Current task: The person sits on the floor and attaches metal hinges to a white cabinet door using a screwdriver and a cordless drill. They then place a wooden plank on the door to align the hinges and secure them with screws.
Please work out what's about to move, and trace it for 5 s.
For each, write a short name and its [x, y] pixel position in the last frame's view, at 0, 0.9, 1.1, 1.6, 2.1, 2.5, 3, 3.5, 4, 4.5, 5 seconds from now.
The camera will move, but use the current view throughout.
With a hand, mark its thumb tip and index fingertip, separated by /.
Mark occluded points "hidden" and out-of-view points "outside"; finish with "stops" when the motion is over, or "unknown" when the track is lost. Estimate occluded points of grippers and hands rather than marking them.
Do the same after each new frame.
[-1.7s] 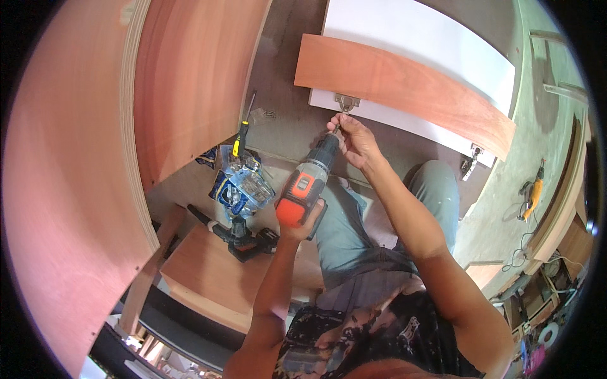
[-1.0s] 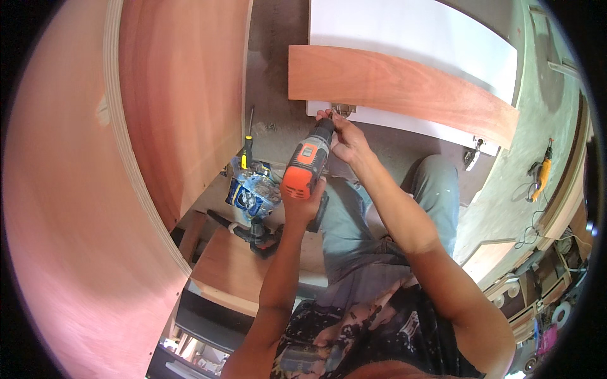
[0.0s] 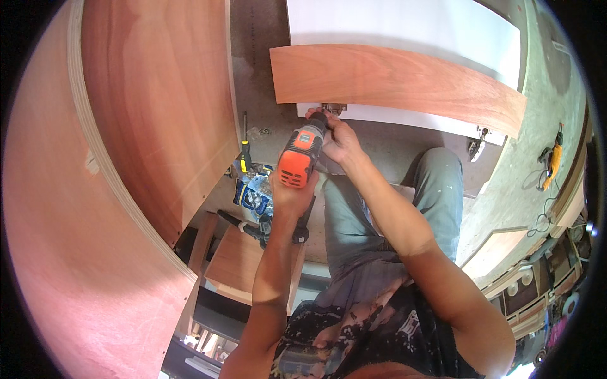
orange and grey cordless drill: [302, 153] [304, 151] [306, 153] [307, 154] [310, 157] [307, 158] [313, 160] [309, 160] [307, 202] [284, 232] [284, 222]
left hand: [314, 172]/[301, 157] [315, 170]/[297, 146] [315, 171]/[297, 143] [318, 176]/[299, 145] [321, 179]/[301, 146] [320, 178]/[306, 159] [322, 178]/[314, 168] [325, 180]/[311, 169] [323, 215]/[308, 198] [301, 238]/[286, 228] [301, 229]/[290, 220]
right hand: [325, 113]/[320, 110] [337, 126]/[342, 111] [371, 116]/[364, 64] unknown

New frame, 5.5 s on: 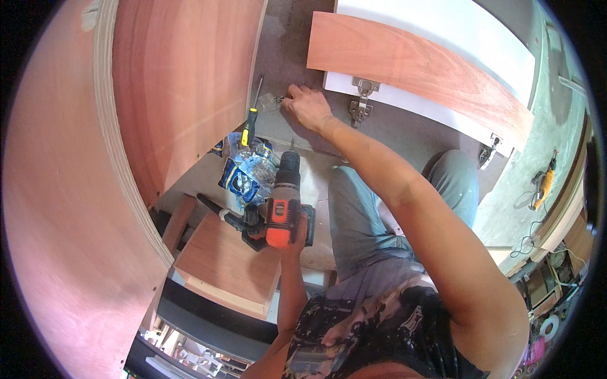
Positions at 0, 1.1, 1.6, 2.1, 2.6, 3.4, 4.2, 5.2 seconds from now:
orange and grey cordless drill: [285, 207] [334, 159] [340, 147] [348, 132] [348, 130] [352, 128] [353, 132] [348, 128]
small metal screw: hidden [370, 105] [365, 100] [364, 96] hidden hidden [378, 87] [374, 89]
left hand: [302, 214]/[294, 207] [349, 182]/[340, 171] [354, 172]/[337, 150] [361, 157]/[347, 133] [363, 154]/[349, 139] [359, 152]/[349, 132] [363, 154]/[351, 134] [363, 151]/[347, 138]
right hand: [292, 108]/[289, 104] [375, 102]/[369, 98] [369, 102]/[361, 99] [367, 98]/[361, 97] [368, 99]/[362, 98] [402, 110]/[414, 65] [414, 120]/[413, 56] [414, 121]/[410, 59]

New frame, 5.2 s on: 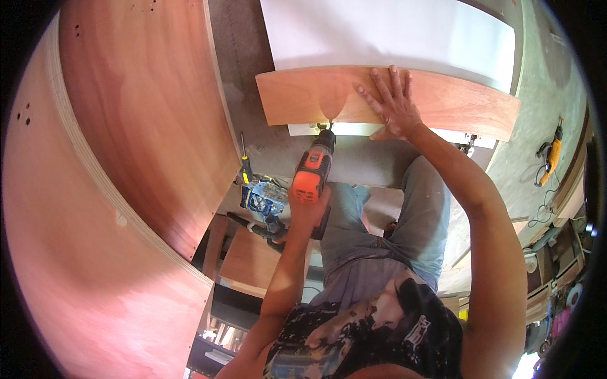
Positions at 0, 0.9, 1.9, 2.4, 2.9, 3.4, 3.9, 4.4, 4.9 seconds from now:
orange and grey cordless drill: [313, 169] [280, 248] [319, 252] [353, 250] [346, 232] [372, 217] [432, 201] [437, 169] [454, 162]
small metal screw: hidden hidden hidden hidden hidden hidden [467, 147] [452, 129] hidden
left hand: [326, 186]/[315, 175] [298, 246]/[286, 237] [333, 256]/[329, 252] [363, 255]/[355, 248] [358, 240]/[349, 232] [383, 228]/[375, 217] [432, 214]/[437, 194] [434, 187]/[437, 175] [449, 183]/[450, 170]
right hand: [379, 139]/[360, 85] [268, 148]/[269, 135] [356, 180]/[356, 171] [420, 79]/[419, 72] [403, 73]/[400, 58] [431, 128]/[427, 121] [474, 141]/[469, 144] [452, 130]/[452, 125] [452, 131]/[453, 122]

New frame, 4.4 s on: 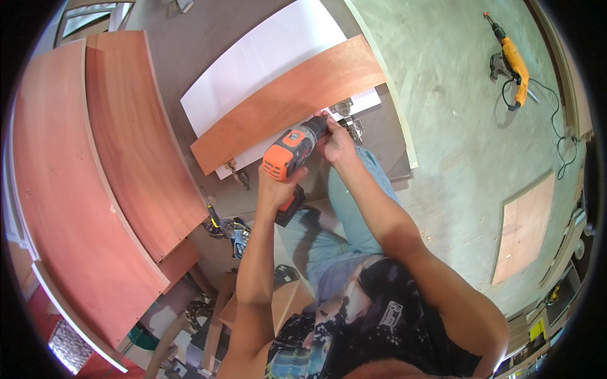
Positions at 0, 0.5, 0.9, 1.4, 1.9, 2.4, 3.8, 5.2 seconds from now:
orange and grey cordless drill: [290, 152] [296, 135] [298, 133] [299, 130] [299, 131] [298, 132] [299, 140] [242, 216]
left hand: [300, 170]/[297, 158] [307, 157]/[303, 146] [307, 154]/[306, 138] [309, 151]/[305, 142] [306, 152]/[306, 139] [301, 152]/[302, 141] [304, 162]/[297, 144] [263, 217]/[249, 205]
right hand: [329, 116]/[323, 112] [331, 117]/[327, 109] [330, 116]/[326, 111] [329, 116]/[325, 111] [329, 116]/[325, 111] [354, 97]/[356, 86] [317, 85]/[313, 59] [323, 84]/[315, 55]

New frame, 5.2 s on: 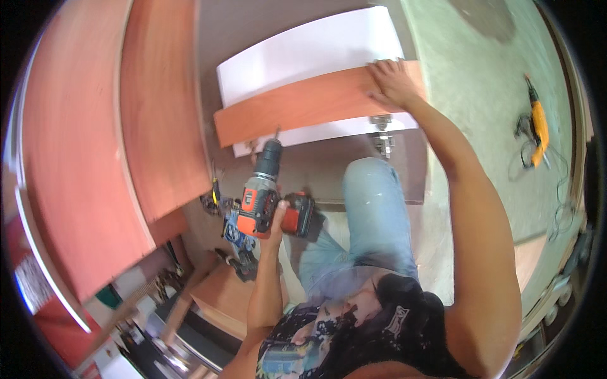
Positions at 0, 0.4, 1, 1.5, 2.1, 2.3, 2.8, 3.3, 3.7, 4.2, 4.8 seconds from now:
orange and grey cordless drill: [261, 197] [221, 229] [228, 234] [226, 236] [251, 231] [259, 230] [244, 257] [237, 253] [273, 216] [350, 184] [366, 173]
left hand: [283, 203]/[271, 188] [232, 225]/[226, 220] [239, 232]/[237, 226] [236, 236]/[234, 229] [264, 237]/[259, 230] [270, 235]/[258, 225] [249, 259]/[247, 256] [244, 253]/[243, 249] [287, 227]/[279, 214] [356, 199]/[349, 164] [371, 192]/[364, 157]
right hand: [371, 93]/[371, 64] [328, 87]/[327, 61] [269, 117]/[270, 89] [266, 117]/[265, 91] [316, 113]/[316, 96] [314, 135]/[312, 129] [230, 165]/[231, 162] [227, 163]/[228, 160] [313, 149]/[309, 151] [390, 129]/[383, 129] [392, 130]/[383, 129]

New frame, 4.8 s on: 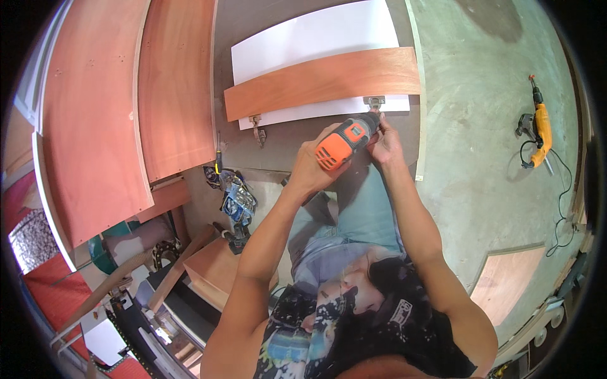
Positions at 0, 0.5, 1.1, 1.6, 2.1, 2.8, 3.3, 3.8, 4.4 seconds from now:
orange and grey cordless drill: [343, 143] [354, 128] [357, 118] [365, 121] [363, 121] [365, 124] [348, 134] [238, 247] [256, 214]
small metal screw: [379, 112] hidden hidden hidden [383, 93] [381, 93] hidden hidden hidden
left hand: [348, 162]/[342, 128] [354, 142]/[354, 111] [355, 135]/[356, 107] [368, 134]/[361, 107] [366, 137]/[362, 105] [366, 140]/[360, 106] [351, 149]/[344, 117] [214, 269]/[225, 241] [245, 210]/[250, 206]
right hand: [381, 113]/[372, 111] [377, 110]/[371, 103] [381, 107]/[376, 104] [349, 64]/[347, 51] [344, 76]/[345, 60] [344, 75]/[345, 60] [345, 75]/[345, 59] [348, 70]/[346, 48] [364, 172]/[376, 145]

